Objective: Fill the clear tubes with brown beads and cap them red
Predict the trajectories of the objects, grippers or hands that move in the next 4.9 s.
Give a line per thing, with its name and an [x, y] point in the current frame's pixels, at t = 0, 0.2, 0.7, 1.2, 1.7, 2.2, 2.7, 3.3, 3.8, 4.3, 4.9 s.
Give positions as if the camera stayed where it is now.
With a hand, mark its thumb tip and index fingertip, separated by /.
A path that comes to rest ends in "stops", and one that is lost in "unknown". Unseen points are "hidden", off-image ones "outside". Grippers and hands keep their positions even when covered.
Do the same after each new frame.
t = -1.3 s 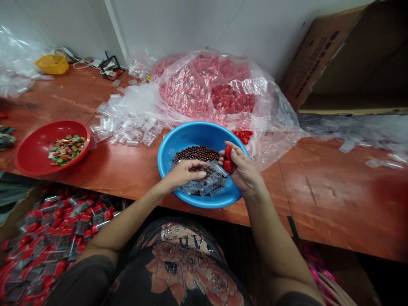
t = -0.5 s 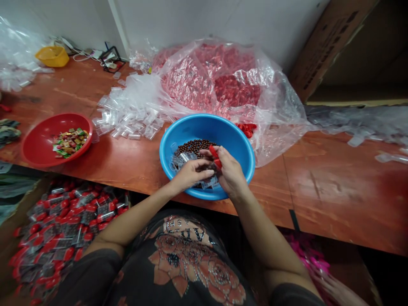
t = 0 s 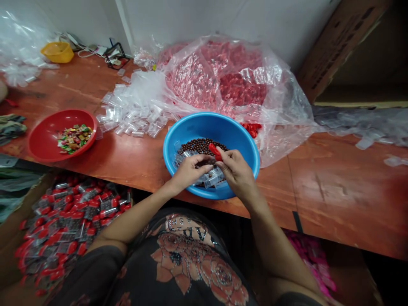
clear plastic tube: [207, 162] [207, 162] [203, 165] [200, 175] [198, 175] [199, 166] [194, 169] [163, 160] [138, 153] stops
red flip cap: [215, 153] [214, 154] [207, 157] [198, 162] [201, 163] [203, 153] [196, 158] [143, 149] stops
red flip cap: hidden hidden hidden hidden hidden hidden hidden hidden [255, 150] [264, 154] [267, 168]
left hand: [213, 167]/[215, 160] [213, 167]/[215, 161] [211, 168]/[212, 161] [193, 143]/[211, 158] [198, 146]/[215, 165] [196, 142]/[214, 158] [199, 144]/[210, 154] [146, 138]/[145, 145] [200, 157]/[200, 154] [197, 148]/[201, 140] [199, 150]/[200, 145]
right hand: [217, 164]/[214, 145] [217, 165]/[213, 145] [203, 171]/[208, 148] [200, 181]/[202, 163] [201, 182]/[204, 159] [200, 172]/[207, 152] [191, 174]/[197, 151] [265, 144]/[259, 143] [248, 150]/[249, 149] [266, 155]/[267, 153] [267, 167]/[273, 165]

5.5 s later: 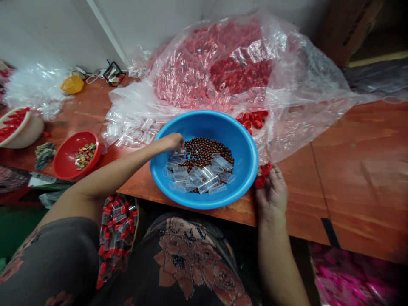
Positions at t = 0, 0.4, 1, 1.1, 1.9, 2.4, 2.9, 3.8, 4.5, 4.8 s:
clear plastic tube: [180, 154] [206, 151] [217, 150] [216, 148] [200, 154] [199, 161] [196, 162] [194, 166] [194, 181] [191, 180]
red flip cap: [263, 175] [261, 174] [270, 171] [275, 169] [224, 143] [217, 144] [204, 153] [196, 157] [192, 166] [193, 166]
left hand: [184, 153]/[187, 149] [211, 154]/[209, 150] [217, 151]/[219, 145] [215, 152]/[219, 144] [193, 165]/[201, 150] [190, 168]/[199, 156] [194, 174]/[202, 164] [194, 173]/[199, 165] [178, 152]/[191, 167] [187, 159]/[194, 178]
right hand: [271, 169]/[274, 163] [267, 170]/[269, 164] [273, 174]/[277, 173] [277, 173]/[282, 171] [220, 153]/[222, 138] [208, 157]/[211, 141] [198, 163]/[199, 151] [194, 176]/[191, 154] [191, 187]/[184, 169] [188, 187]/[185, 164]

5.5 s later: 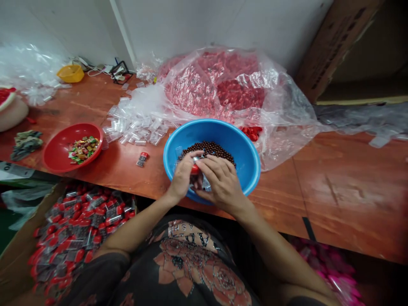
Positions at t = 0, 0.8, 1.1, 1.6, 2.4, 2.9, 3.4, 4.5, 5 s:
clear plastic tube: [196, 179] [151, 165] stops
red flip cap: [194, 169] [157, 161] stops
clear plastic tube: hidden [197, 157] [199, 155] [198, 158] [225, 150] [230, 143] [223, 148] [211, 165] [194, 159]
red flip cap: hidden hidden hidden hidden [261, 144] [280, 136] [249, 136] [209, 152] [193, 148]
left hand: [189, 154]/[199, 151] [199, 154]/[194, 155] [197, 156]/[200, 152] [199, 162]/[200, 155] [226, 156]/[225, 149] [227, 151]/[229, 140] [220, 158]/[226, 145] [200, 143]/[218, 152] [189, 146]/[203, 142]
right hand: [199, 184]/[200, 160] [256, 136]/[254, 133] [251, 140]/[253, 137] [256, 145]/[255, 140] [257, 144]/[257, 141] [276, 139]/[278, 137] [246, 144]/[245, 134] [204, 170]/[209, 150] [220, 154]/[216, 155]

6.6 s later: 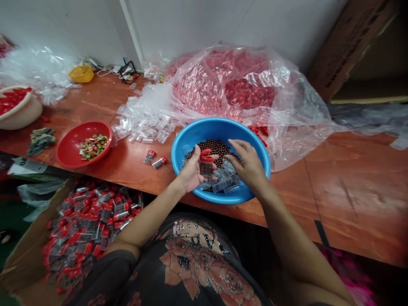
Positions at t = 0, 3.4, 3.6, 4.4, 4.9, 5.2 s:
clear plastic tube: hidden [229, 151] [233, 147] [218, 151] [215, 159] [214, 162]
red flip cap: hidden [266, 143] [275, 138] [240, 150] [227, 152] [223, 155]
left hand: [198, 145]/[219, 157] [228, 157]/[226, 152] [232, 154]/[230, 149] [218, 160]/[221, 149] [212, 165]/[218, 157] [215, 167]/[219, 158]
right hand: [226, 156]/[225, 138] [263, 145]/[262, 139] [270, 143]/[273, 133] [240, 155]/[241, 137] [229, 155]/[227, 144] [226, 163]/[223, 150]

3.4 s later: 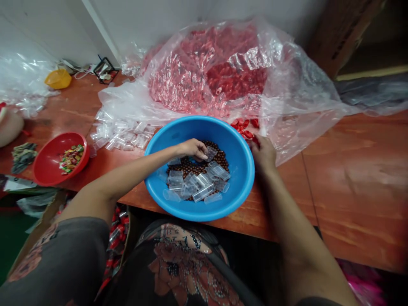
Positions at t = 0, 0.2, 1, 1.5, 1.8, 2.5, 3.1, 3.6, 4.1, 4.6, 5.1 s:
clear plastic tube: [210, 154] [210, 152] [183, 165] [180, 175] [180, 177] [175, 179] [177, 177] [166, 175] [162, 179] [171, 182] [179, 185]
red flip cap: [254, 139] [262, 134] [208, 162] [195, 163] [189, 168] [185, 171] [185, 162] [176, 163] [173, 168] [184, 176] [188, 174]
left hand: [208, 161]/[207, 155] [209, 160]/[208, 154] [181, 177]/[188, 160] [174, 182]/[184, 171] [178, 185]/[187, 171] [171, 187]/[181, 171] [159, 161]/[184, 159] [157, 154]/[181, 154] [156, 158]/[178, 165] [172, 165]/[188, 176] [179, 163]/[194, 179]
right hand: [251, 142]/[250, 135] [257, 141]/[261, 128] [204, 170]/[206, 146] [194, 169]/[192, 156] [193, 179]/[182, 166] [185, 188]/[177, 172] [174, 186]/[179, 158] [190, 163]/[188, 141] [206, 159]/[206, 163] [172, 175]/[174, 171] [181, 174]/[184, 167]

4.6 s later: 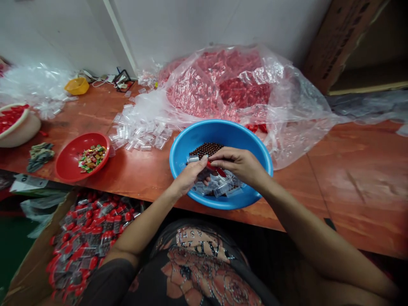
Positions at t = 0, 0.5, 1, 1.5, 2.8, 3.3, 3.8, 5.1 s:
clear plastic tube: [204, 173] [211, 176] [210, 170] [215, 173] [148, 160] hidden hidden hidden
red flip cap: [215, 167] [218, 166] [220, 162] [221, 162] [153, 159] [153, 157] [154, 156] hidden
red flip cap: hidden hidden hidden hidden hidden hidden [275, 135] [276, 174]
left hand: [208, 155]/[217, 169] [214, 155]/[224, 171] [210, 151]/[223, 156] [217, 155]/[227, 163] [155, 145]/[156, 141] [193, 158]/[196, 162] [199, 153]/[197, 149] [190, 160]/[194, 157]
right hand: [211, 163]/[209, 162] [217, 163]/[216, 159] [228, 152]/[221, 139] [215, 176]/[219, 155] [271, 148]/[269, 141] unknown

